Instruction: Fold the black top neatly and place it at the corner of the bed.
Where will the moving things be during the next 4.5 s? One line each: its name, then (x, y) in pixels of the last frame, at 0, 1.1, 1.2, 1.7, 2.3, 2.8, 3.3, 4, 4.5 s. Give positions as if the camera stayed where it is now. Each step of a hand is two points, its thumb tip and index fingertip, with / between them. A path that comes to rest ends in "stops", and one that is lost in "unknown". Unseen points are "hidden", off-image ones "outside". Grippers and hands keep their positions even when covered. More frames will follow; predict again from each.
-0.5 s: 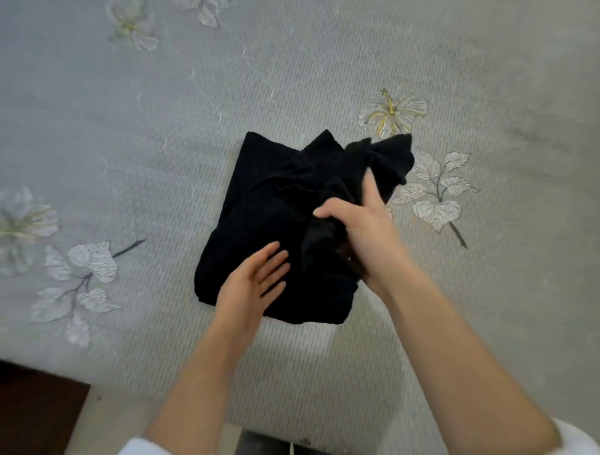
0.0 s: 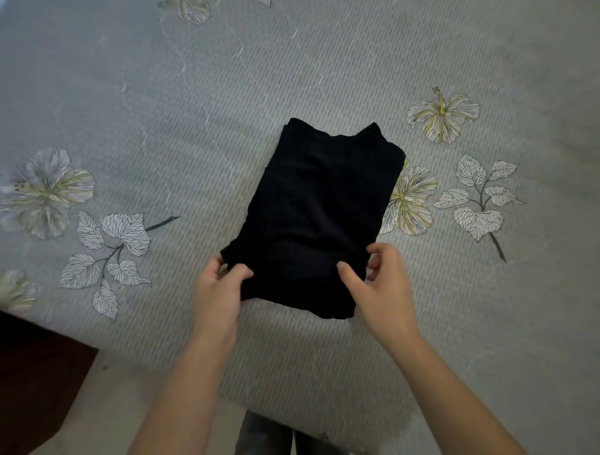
black top: (314, 220) (277, 259) (278, 258) (272, 261) (304, 318) outside hidden hidden hidden
left hand: (254, 270)/(250, 249) (196, 279)/(160, 265) (224, 279)/(190, 249) (194, 286)/(185, 272) (208, 314)/(206, 320) outside unknown
right hand: (342, 261)/(363, 245) (323, 276)/(323, 258) (303, 258)/(314, 220) (339, 219)/(374, 204) (395, 319)/(385, 318) outside unknown

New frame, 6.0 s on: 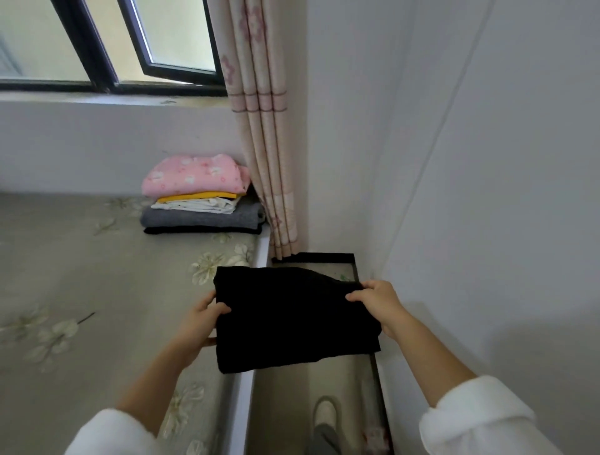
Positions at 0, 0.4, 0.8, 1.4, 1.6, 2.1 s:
black top: (295, 317) (277, 225) (226, 175) (192, 149) (198, 163) (200, 169)
left hand: (228, 308)/(233, 286) (225, 226)/(228, 210) (180, 176)/(183, 164) (156, 142)/(159, 138) (171, 163)/(165, 167) (168, 169)/(161, 169)
right hand: (345, 298)/(348, 287) (311, 205)/(311, 202) (254, 160)/(255, 158) (220, 146)/(223, 145) (214, 160)/(223, 161) (221, 169)/(228, 167)

